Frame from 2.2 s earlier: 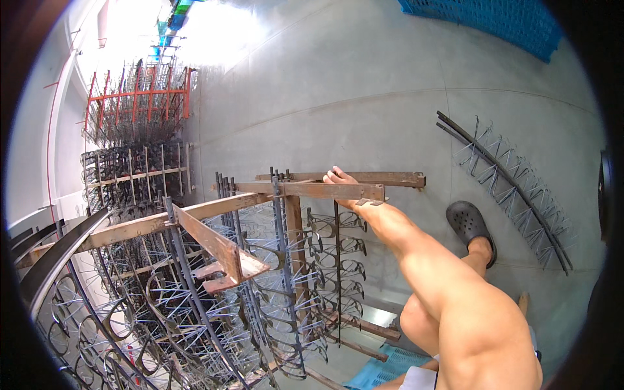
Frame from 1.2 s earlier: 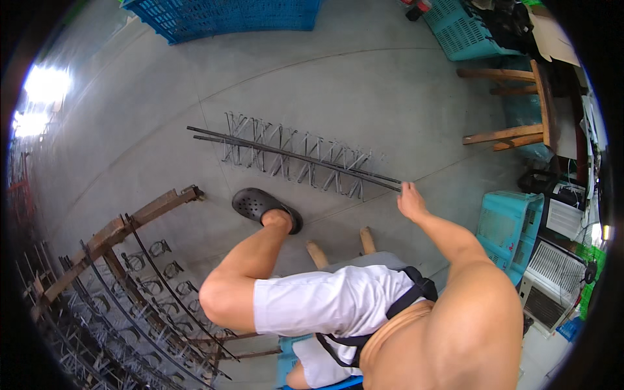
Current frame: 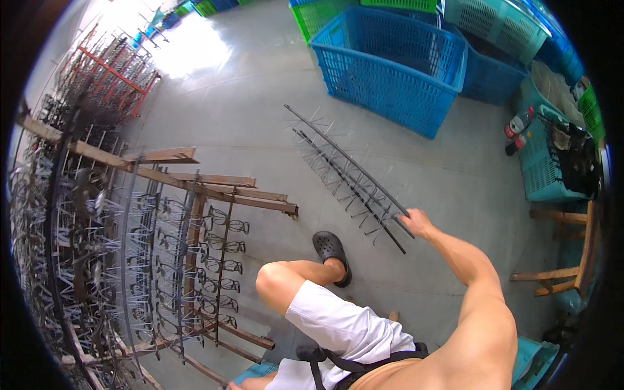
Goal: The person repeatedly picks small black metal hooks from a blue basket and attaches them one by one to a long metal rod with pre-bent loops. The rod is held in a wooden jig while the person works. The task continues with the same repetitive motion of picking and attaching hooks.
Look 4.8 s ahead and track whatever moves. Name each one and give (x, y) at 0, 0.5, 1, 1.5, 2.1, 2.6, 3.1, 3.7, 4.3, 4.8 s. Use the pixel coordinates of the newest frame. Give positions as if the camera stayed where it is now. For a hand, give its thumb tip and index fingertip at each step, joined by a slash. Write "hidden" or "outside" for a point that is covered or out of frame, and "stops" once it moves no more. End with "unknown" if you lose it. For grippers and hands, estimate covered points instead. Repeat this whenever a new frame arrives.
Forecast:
metal rod with wire prongs: (351, 162) (417, 205) (271, 290) (248, 278) (262, 255) (251, 279) stops
dark eyeglass frame: hidden hidden hidden hidden hidden hidden outside (226, 356) (237, 193) (223, 209)
left hand: (228, 372)/(222, 373) (281, 213)/(292, 206) (215, 356)/(221, 357) (235, 370)/(236, 367) outside outside outside outside outside outside
right hand: (401, 218)/(407, 221) (527, 269)/(528, 265) (355, 167)/(345, 157) (258, 173)/(255, 167) (262, 160)/(250, 153) (290, 285)/(277, 271) outside (238, 347)/(240, 347) (254, 178)/(253, 180) (234, 189)/(232, 191)

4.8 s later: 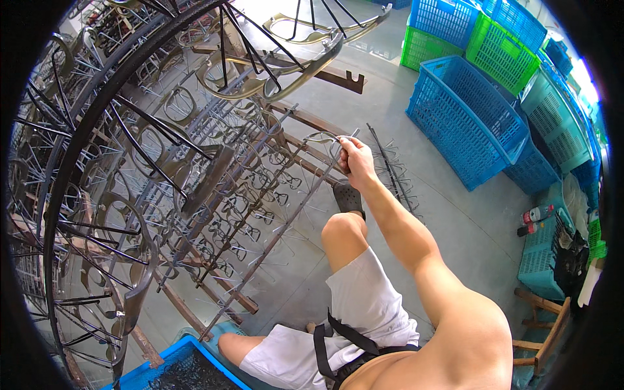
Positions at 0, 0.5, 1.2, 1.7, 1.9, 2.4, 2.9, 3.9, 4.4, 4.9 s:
dark eyeglass frame: (327, 149) (316, 158) (321, 153) (326, 148) (343, 143) (326, 156) stops
dark eyeglass frame: hidden hidden hidden hidden hidden (216, 375) (239, 328) (312, 176) (303, 179) (296, 185)
dark eyeglass frame: hidden hidden hidden hidden hidden (216, 375) (251, 336) (276, 318) (287, 318) (292, 320)
dark eyeglass frame: hidden hidden hidden hidden hidden (216, 375) (251, 336) (276, 318) (287, 318) (292, 320)
dark eyeglass frame: hidden hidden hidden hidden hidden (216, 375) (251, 336) (276, 318) (287, 318) (292, 320)
left hand: outside outside (215, 389)/(213, 387) (229, 388)/(229, 385) (223, 389)/(221, 389) (245, 383)/(238, 387) (265, 361)/(255, 361) (251, 339)/(251, 331) (260, 336)/(259, 328) (268, 336)/(266, 329)
right hand: (343, 139)/(338, 140) (328, 150)/(322, 149) (333, 145)/(328, 145) (338, 138)/(333, 139) (346, 138)/(347, 134) (234, 368)/(219, 354) (275, 325)/(257, 308) (319, 171)/(319, 166) (312, 173)/(311, 172) (303, 176)/(300, 174)

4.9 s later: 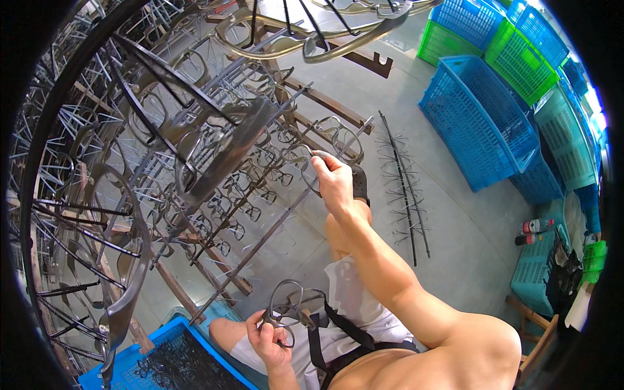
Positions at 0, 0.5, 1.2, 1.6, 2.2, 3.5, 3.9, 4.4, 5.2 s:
dark eyeglass frame: (306, 166) (305, 173) (312, 163) (323, 157) (316, 167) stops
dark eyeglass frame: (291, 308) (292, 310) (290, 311) (281, 311) (276, 317) (283, 195) (280, 195) (278, 209) (283, 203)
dark eyeglass frame: (291, 308) (291, 310) (290, 311) (281, 316) (282, 325) (287, 308) (290, 307) (281, 306) (280, 310)
dark eyeglass frame: (291, 308) (292, 310) (290, 311) (282, 315) (283, 323) (287, 308) (291, 307) (282, 306) (278, 316)
left hand: (265, 324)/(263, 316) (266, 324)/(263, 316) (263, 329)/(260, 319) (250, 335)/(251, 323) (247, 340)/(251, 327) (274, 326)/(270, 320) stops
right hand: (315, 158)/(311, 155) (309, 164)/(307, 160) (318, 159)/(315, 155) (327, 166)/(330, 153) (295, 279)/(277, 265) (298, 185)/(291, 181) (296, 187)/(288, 182) (281, 203)/(281, 194) (288, 295)/(277, 275)

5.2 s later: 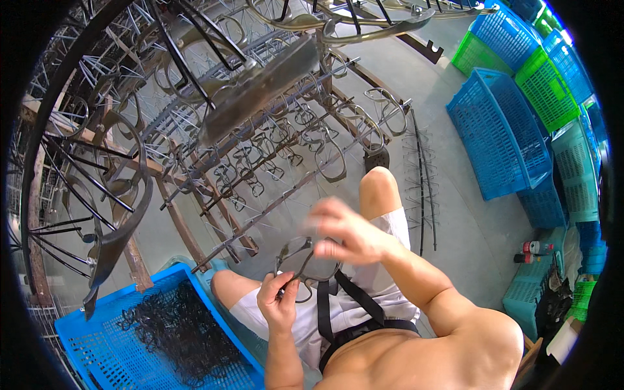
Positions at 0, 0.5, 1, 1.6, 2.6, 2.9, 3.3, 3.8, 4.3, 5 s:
dark eyeglass frame: (300, 263) (304, 185) (300, 178) (298, 180) (288, 183) (292, 181) (293, 188) stops
dark eyeglass frame: (295, 271) (276, 279) (290, 276) (293, 278) (291, 282) (281, 283) (277, 302) (268, 207) (267, 208) (252, 216)
left hand: (293, 281)/(288, 275) (273, 292)/(267, 275) (288, 293)/(277, 271) (292, 296)/(283, 273) (290, 297)/(282, 276) (280, 303)/(273, 285) (264, 321)/(250, 308) (215, 252)/(211, 243) (216, 245)/(223, 241) (219, 247)/(225, 241)
right hand: (319, 242)/(311, 219) (309, 182)/(309, 173) (306, 172)/(306, 164) (301, 172)/(301, 167) (291, 181)/(291, 169) (298, 185)/(303, 167) (292, 288)/(288, 292) (273, 200)/(274, 188) (273, 200)/(270, 194) (257, 209)/(256, 197)

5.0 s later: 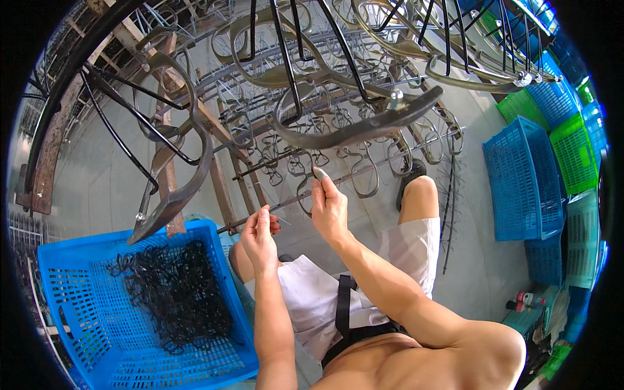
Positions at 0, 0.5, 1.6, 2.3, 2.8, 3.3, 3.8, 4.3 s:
dark eyeglass frame: (310, 187) (322, 181) (324, 188) (324, 188) (324, 188) (324, 188) (324, 188) hidden
dark eyeglass frame: hidden hidden (222, 257) (295, 193) (294, 194) (279, 202) (281, 202) (319, 198)
left hand: (263, 210)/(269, 207) (207, 237)/(208, 232) (200, 270)/(215, 263) (268, 206)/(273, 203) (268, 206)/(273, 203) (257, 213)/(266, 215) (263, 211)/(268, 214) (292, 213)/(291, 214)
right hand: (315, 183)/(315, 171) (331, 176)/(328, 165) (233, 276)/(225, 257) (299, 190)/(302, 179) (298, 190)/(293, 195) (276, 206)/(279, 188) (281, 202)/(284, 186) (307, 209)/(311, 197)

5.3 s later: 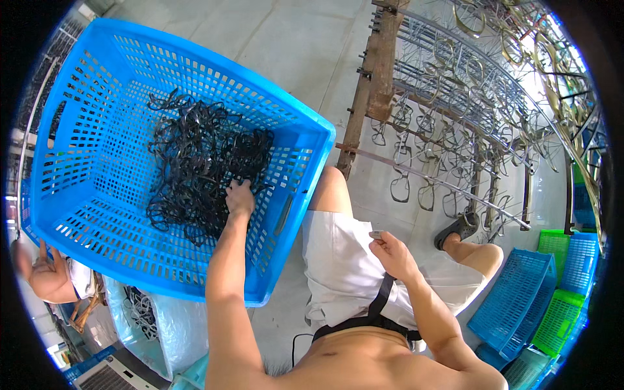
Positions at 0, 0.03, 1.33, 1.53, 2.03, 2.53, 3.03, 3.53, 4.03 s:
dark eyeglass frame: hidden hidden (495, 239) (520, 245) (518, 216) (520, 209) (520, 212) (526, 221) (526, 221)
dark eyeglass frame: hidden hidden (459, 276) (452, 261) (447, 263) (447, 264) (453, 269) (483, 233) (510, 208)
dark eyeglass frame: hidden hidden (456, 282) (452, 261) (446, 266) (447, 267) (453, 269) (463, 290) (460, 259)
left hand: (246, 193)/(246, 183) (247, 191)/(247, 181) (474, 258)/(473, 253) (457, 251)/(461, 247) (457, 254)/(455, 251) (455, 260)/(456, 257) (468, 250)/(463, 241) (466, 266)/(472, 273) (452, 258)/(462, 248)
right hand: (373, 246)/(374, 238) (372, 245)/(372, 237) (485, 256)/(487, 244) (515, 257)/(521, 248) (521, 224)/(520, 218) (521, 218)/(520, 212) (520, 219)/(518, 214) (500, 256)/(498, 238) (513, 218)/(512, 211)

